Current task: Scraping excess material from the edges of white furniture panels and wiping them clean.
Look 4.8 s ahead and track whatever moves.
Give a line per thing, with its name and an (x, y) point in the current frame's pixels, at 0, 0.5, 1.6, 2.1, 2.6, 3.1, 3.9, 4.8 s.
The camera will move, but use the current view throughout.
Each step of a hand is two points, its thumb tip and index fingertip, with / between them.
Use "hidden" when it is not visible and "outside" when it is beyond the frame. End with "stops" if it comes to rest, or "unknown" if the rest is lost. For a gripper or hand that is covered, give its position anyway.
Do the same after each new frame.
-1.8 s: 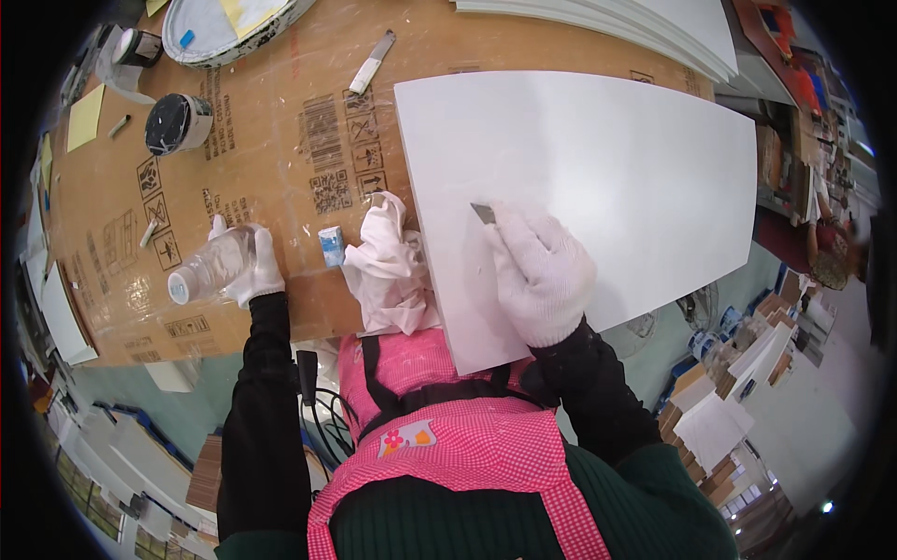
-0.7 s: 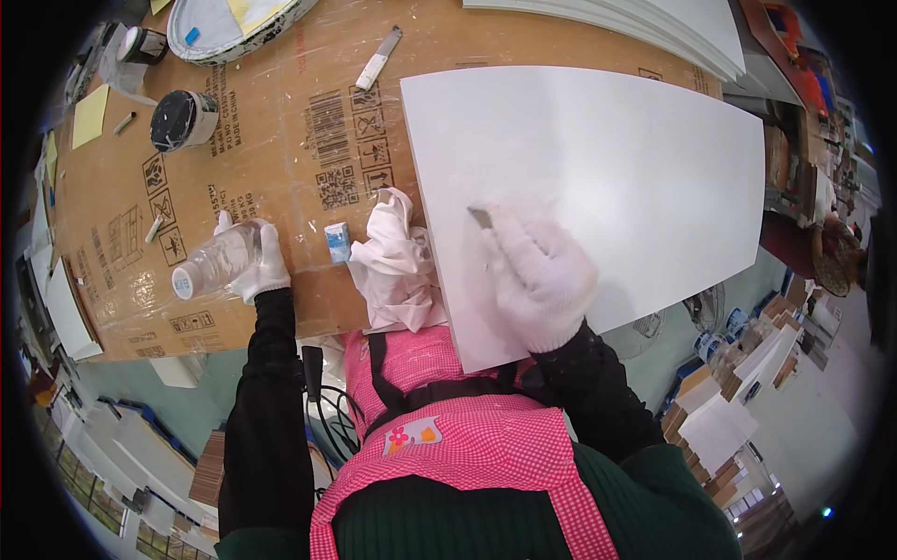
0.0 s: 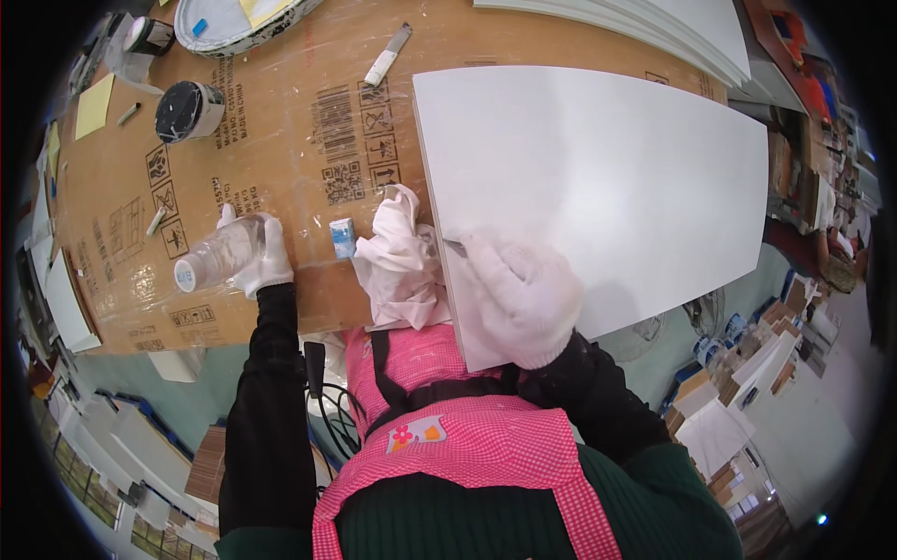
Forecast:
metal scraper blade: (457, 246) (464, 239) (549, 195) (504, 204) (550, 180) (557, 178) (577, 192) (536, 220)
right hand: (486, 262)/(472, 228) (491, 259)/(477, 223) (551, 225)/(551, 185) (525, 229)/(523, 190) (552, 215)/(553, 178) (555, 211)/(559, 174) (580, 225)/(581, 189) (554, 238)/(545, 203)

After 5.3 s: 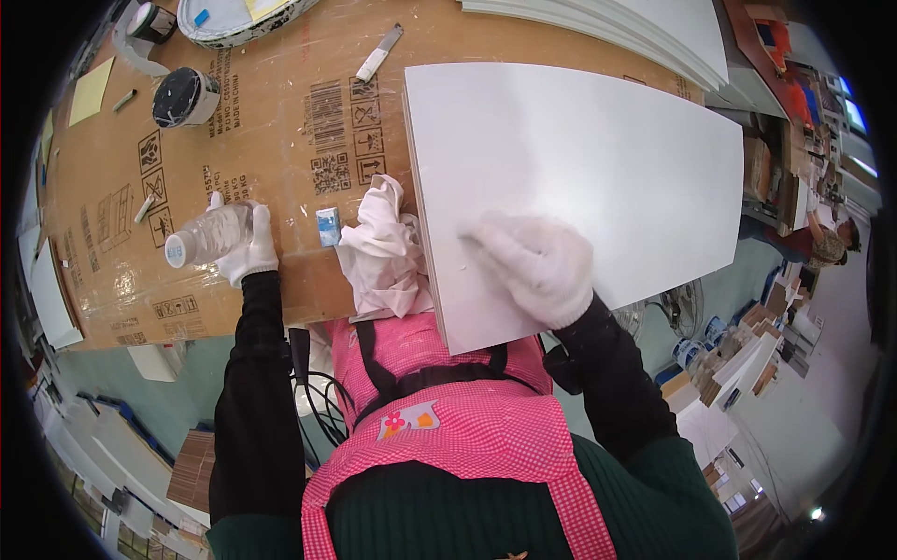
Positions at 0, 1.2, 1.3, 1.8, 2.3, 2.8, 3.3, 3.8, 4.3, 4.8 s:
metal scraper blade: (471, 239) (449, 204) (446, 202) (437, 242) (434, 209) (433, 182) (436, 201) (434, 207) (441, 221) (432, 160)
right hand: (498, 248)/(473, 225) (489, 229)/(457, 193) (487, 225)/(454, 189) (469, 238)/(443, 224) (467, 227)/(436, 214) (473, 193)/(438, 168) (475, 214)/(448, 193) (467, 219)/(437, 194) (479, 227)/(441, 215) (477, 179)/(449, 158)

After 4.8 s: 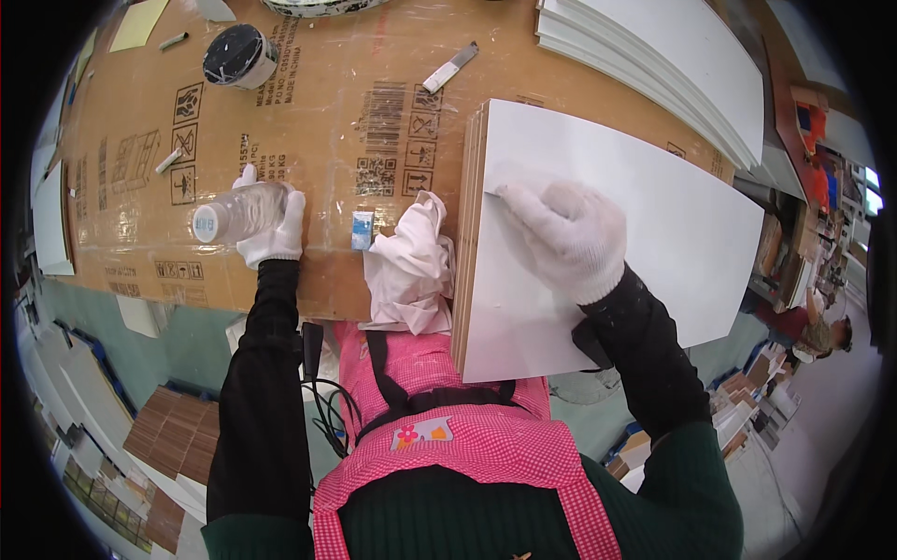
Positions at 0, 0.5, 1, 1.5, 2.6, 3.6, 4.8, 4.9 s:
metal scraper blade: (492, 193) (484, 253) (482, 283) (494, 218) (504, 207) (507, 243) (484, 272) (481, 279)
right hand: (529, 222)/(510, 197) (522, 260)/(491, 238) (519, 292)/(489, 278) (525, 239)/(501, 224) (534, 250)/(510, 217) (542, 255)/(523, 224) (522, 265)/(496, 249) (522, 280)/(492, 266)

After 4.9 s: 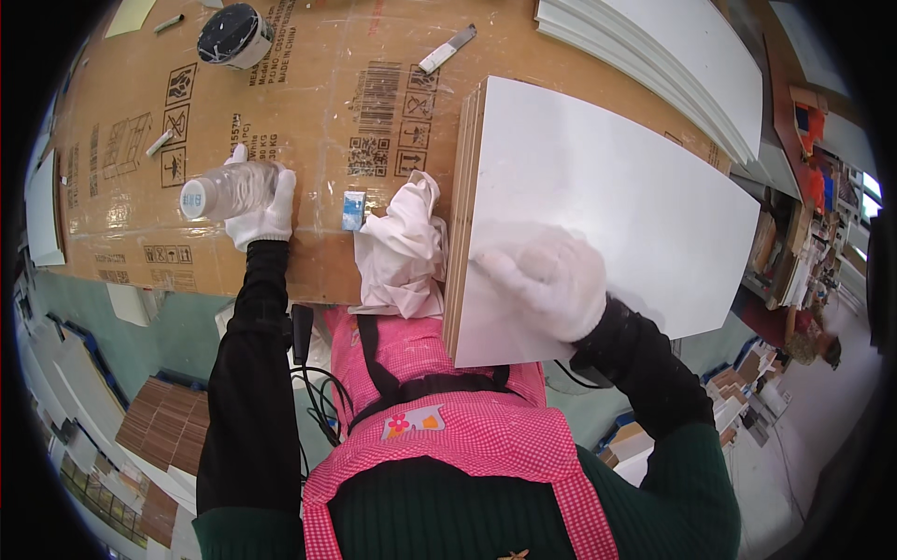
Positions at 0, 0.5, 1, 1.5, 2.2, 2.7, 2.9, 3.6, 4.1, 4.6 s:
metal scraper blade: (475, 260) (486, 238) (482, 258) (499, 212) (621, 239) (663, 243) (697, 265) (678, 251) stops
crumpled white cloth: (401, 249) (401, 249) (401, 249) (401, 249) (415, 255) (434, 352) (663, 300) (469, 244) (407, 254) (610, 96)
left hand: (290, 174)/(237, 150) (289, 174)/(241, 150) (285, 174)/(240, 151) (290, 173)/(240, 151) (412, 286)/(420, 241) (413, 337)/(399, 257) (635, 321)/(689, 282) (471, 193)/(453, 132) (420, 250)/(437, 186) (632, 101)/(629, 88)
right hand: (517, 263)/(487, 247) (517, 261)/(493, 238) (513, 254)/(492, 235) (526, 255)/(501, 228) (620, 258)/(630, 237) (660, 260)/(664, 240) (691, 274)/(697, 257) (673, 267)/(682, 251) stops

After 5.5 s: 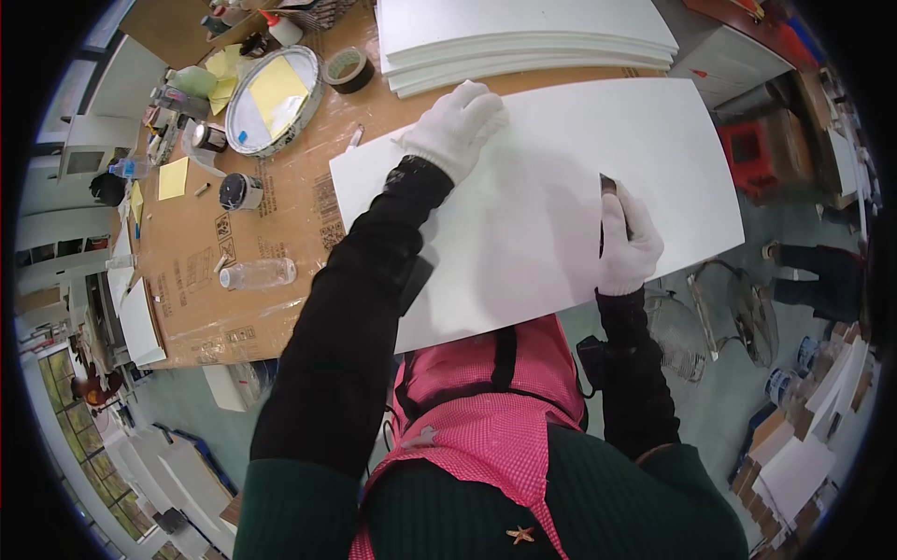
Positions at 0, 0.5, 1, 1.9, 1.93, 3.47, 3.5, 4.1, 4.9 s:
metal scraper blade: (608, 185) (604, 191) (604, 183) (616, 194) (619, 195) (712, 297) (713, 295) (712, 325) (696, 330)
crumpled white cloth: (469, 123) (430, 286) (417, 302) (533, 162) (548, 179) (621, 118) (636, 138) (680, 135) (729, 178)
left hand: (485, 129)/(493, 112) (425, 283)/(436, 266) (428, 309)/(432, 296) (552, 155)/(560, 139) (568, 181)/(584, 167) (631, 129)/(634, 105) (645, 153)/(651, 131) (696, 157)/(701, 142) (746, 191)/(746, 181)
right hand: (610, 201)/(610, 181) (605, 206)/(604, 184) (606, 202)/(608, 182) (618, 211)/(619, 192) (618, 211)/(619, 193) (715, 313)/(711, 299) (715, 309)/(710, 295) (712, 337)/(707, 326) (697, 339)/(690, 329)

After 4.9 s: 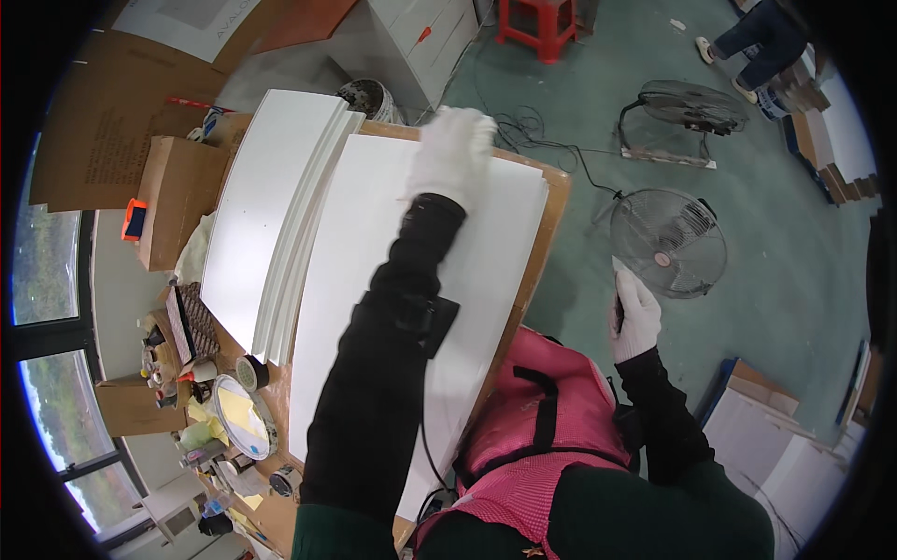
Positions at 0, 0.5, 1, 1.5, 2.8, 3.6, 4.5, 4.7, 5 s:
metal scraper blade: (618, 266) (611, 265) (625, 269) (588, 241) (386, 288) (365, 422) (335, 394) (326, 407) (321, 419)
crumpled white cloth: (462, 147) (513, 299) (345, 183) (286, 426) (378, 493) (281, 450) (356, 534) (346, 542) (346, 542)
left hand: (486, 128)/(478, 117) (543, 299)/(545, 286) (362, 166)/(350, 155) (285, 399)/(272, 394) (413, 467)/(398, 463) (283, 422)/(274, 422) (372, 516)/(343, 525) (352, 515)/(325, 534) (381, 496)/(360, 502)
right hand: (626, 275)/(614, 270) (619, 272)/(604, 269) (630, 271)/(621, 281) (595, 259)/(589, 243) (397, 293)/(386, 285) (377, 428)/(363, 417) (339, 405)/(338, 386) (328, 414)/(328, 398) (325, 425)/(320, 413)

